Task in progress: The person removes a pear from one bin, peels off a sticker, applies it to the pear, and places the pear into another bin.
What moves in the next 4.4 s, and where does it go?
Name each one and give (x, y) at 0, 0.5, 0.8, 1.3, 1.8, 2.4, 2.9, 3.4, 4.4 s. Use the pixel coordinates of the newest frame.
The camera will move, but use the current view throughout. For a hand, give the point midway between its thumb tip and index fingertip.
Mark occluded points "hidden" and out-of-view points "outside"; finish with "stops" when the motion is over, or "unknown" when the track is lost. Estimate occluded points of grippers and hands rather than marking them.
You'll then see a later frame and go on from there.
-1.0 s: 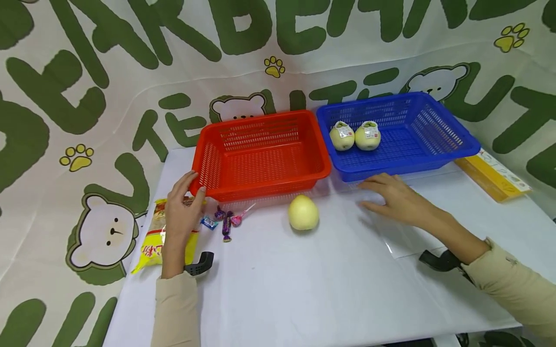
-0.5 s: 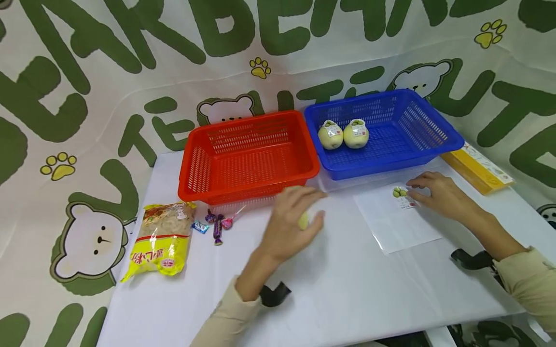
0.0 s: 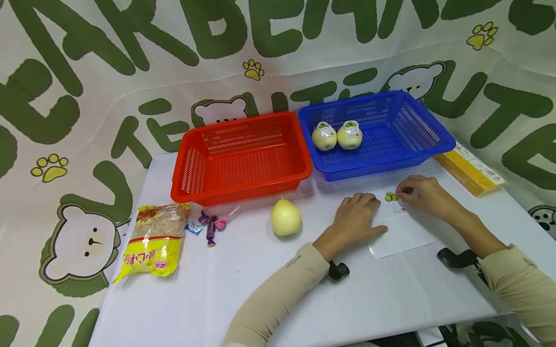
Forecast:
white fruit label sticker: (394, 201) (385, 199) (352, 202) (306, 202) (285, 210) (282, 211) (285, 213) (286, 216) (287, 217)
left hand: (382, 214) (375, 212) (336, 203) (295, 203) (273, 211) (273, 210) (278, 211) (279, 215) (278, 206)
right hand: (397, 196) (393, 190) (361, 194) (314, 195) (289, 209) (285, 211) (283, 208) (285, 213) (282, 208)

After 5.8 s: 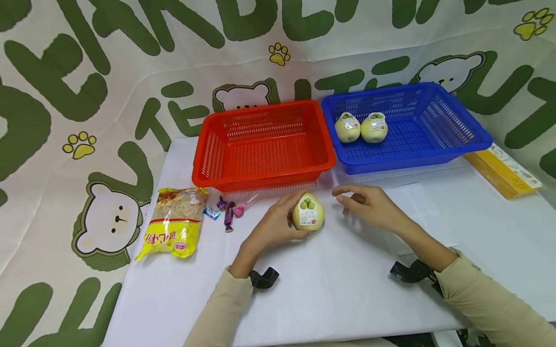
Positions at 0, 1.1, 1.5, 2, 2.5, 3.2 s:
pale yellow pear: (308, 213) (378, 122) (395, 111) (403, 116) (402, 123) (405, 127)
white fruit label sticker: (308, 210) (377, 113) (396, 104) (403, 109) (403, 115) (407, 121)
left hand: (304, 213) (373, 118) (394, 106) (401, 111) (400, 122) (370, 95)
right hand: (333, 198) (478, 134) (476, 135) stops

